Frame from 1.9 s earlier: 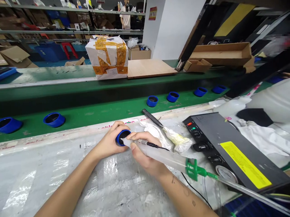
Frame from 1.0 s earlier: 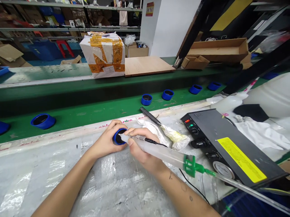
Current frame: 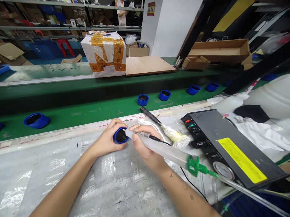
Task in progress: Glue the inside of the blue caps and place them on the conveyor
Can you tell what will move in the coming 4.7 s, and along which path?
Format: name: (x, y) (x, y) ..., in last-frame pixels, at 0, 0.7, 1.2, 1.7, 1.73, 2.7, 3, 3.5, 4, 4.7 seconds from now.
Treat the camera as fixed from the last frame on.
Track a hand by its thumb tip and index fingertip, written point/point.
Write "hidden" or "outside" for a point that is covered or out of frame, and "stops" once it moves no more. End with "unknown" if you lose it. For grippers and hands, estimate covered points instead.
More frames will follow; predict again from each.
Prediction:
glue syringe with green adapter: (163, 150) (165, 149) (163, 152) (166, 151) (166, 151) (177, 141) (178, 136) (183, 135) (170, 144) (163, 144)
blue cap: (121, 136) (121, 135) (120, 135) (121, 135) (121, 135) (94, 112) (92, 106) stops
blue cap: (143, 99) (143, 99) (143, 99) (143, 99) (143, 99) (143, 99) (143, 99) (131, 100) (113, 130) (114, 129)
left hand: (125, 141)/(128, 130) (125, 141)/(127, 129) (125, 141)/(128, 129) (125, 141)/(127, 129) (125, 141)/(127, 129) (99, 116)/(88, 108) (93, 113)/(86, 108) (133, 109)/(130, 98) (124, 138)/(122, 124) (124, 137)/(122, 124)
right hand: (134, 135)/(135, 132) (138, 134)/(138, 131) (134, 136)/(134, 133) (137, 135)/(137, 132) (137, 135)/(137, 132) (147, 127)/(148, 123) (152, 123)/(152, 120) (165, 116)/(163, 113) (139, 132)/(137, 128) (136, 133)/(134, 131)

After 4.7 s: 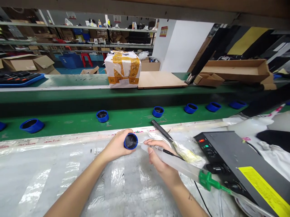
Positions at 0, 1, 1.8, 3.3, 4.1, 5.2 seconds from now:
glue syringe with green adapter: (177, 163) (176, 167) (169, 168) (170, 163) (177, 162) (177, 172)
right hand: (148, 147)/(147, 145) (145, 154)/(142, 152) (139, 154)/(137, 153) (142, 145)/(140, 142) (149, 143)/(147, 140) (146, 148)/(145, 141)

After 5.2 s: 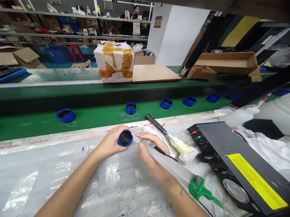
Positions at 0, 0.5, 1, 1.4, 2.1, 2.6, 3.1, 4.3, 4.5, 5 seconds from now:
glue syringe with green adapter: (170, 165) (163, 163) (166, 164) (175, 164) (183, 141) (182, 143) (183, 153) (167, 165) (167, 166) (168, 167)
blue cap: (125, 138) (125, 139) (126, 139) (126, 139) (100, 114) (87, 117) stops
blue cap: (131, 108) (131, 108) (131, 108) (131, 108) (131, 108) (125, 106) (116, 148) stops
left hand: (128, 144)/(130, 132) (128, 144)/(130, 132) (128, 144)/(130, 132) (129, 143)/(130, 131) (108, 117)/(99, 110) (121, 112)/(114, 101) (119, 145)/(122, 132) (118, 153)/(126, 141) stops
right hand: (140, 143)/(138, 136) (135, 143)/(134, 139) (139, 142)/(137, 139) (144, 150)/(142, 138) (160, 134)/(156, 127) (158, 136)/(154, 130) (148, 144)/(146, 137) (136, 154)/(134, 150) stops

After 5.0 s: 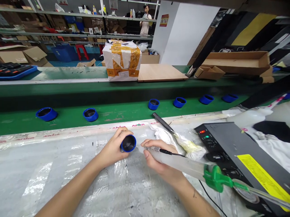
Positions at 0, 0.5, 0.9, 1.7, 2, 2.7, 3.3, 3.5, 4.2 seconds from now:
glue syringe with green adapter: (179, 163) (177, 164) (174, 167) (169, 171) (169, 169) (171, 165) (175, 164) (176, 162) (178, 160)
right hand: (146, 150)/(144, 147) (144, 152)/(142, 149) (141, 155)/(138, 152) (135, 159)/(133, 155) (134, 156)/(134, 153) (136, 151)/(136, 147) (140, 148)/(140, 142) (141, 146)/(142, 142) (145, 144)/(145, 141)

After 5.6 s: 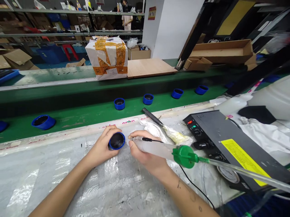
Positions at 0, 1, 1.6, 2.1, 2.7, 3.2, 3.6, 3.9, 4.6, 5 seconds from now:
glue syringe with green adapter: (159, 149) (178, 141) (163, 150) (162, 149) (162, 149) (161, 147) (161, 148) (161, 147) (158, 150) (156, 152)
blue cap: (117, 141) (42, 116) stops
blue cap: (119, 104) (117, 103) (117, 135) (115, 134) (116, 135) stops
left hand: (117, 145)/(122, 133) (120, 107)/(116, 98) (122, 141)/(122, 129) (121, 141)/(122, 126) (122, 140)/(124, 129) stops
right hand: (129, 140)/(129, 137) (153, 123)/(152, 120) (138, 136)/(140, 127) unknown

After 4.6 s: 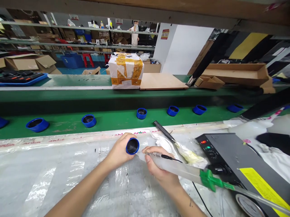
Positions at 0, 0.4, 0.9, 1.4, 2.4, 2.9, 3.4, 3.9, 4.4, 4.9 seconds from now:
glue syringe with green adapter: (175, 168) (173, 169) (171, 171) (171, 173) (174, 172) (176, 171) (180, 174) stops
right hand: (146, 154)/(145, 153) (143, 156)/(142, 154) (140, 158)/(139, 155) (139, 157)/(140, 154) (142, 152)/(144, 148) (146, 150)/(147, 146) (149, 150)/(150, 147) (150, 151)/(150, 149) (149, 153)/(149, 151) (150, 152)/(150, 145)

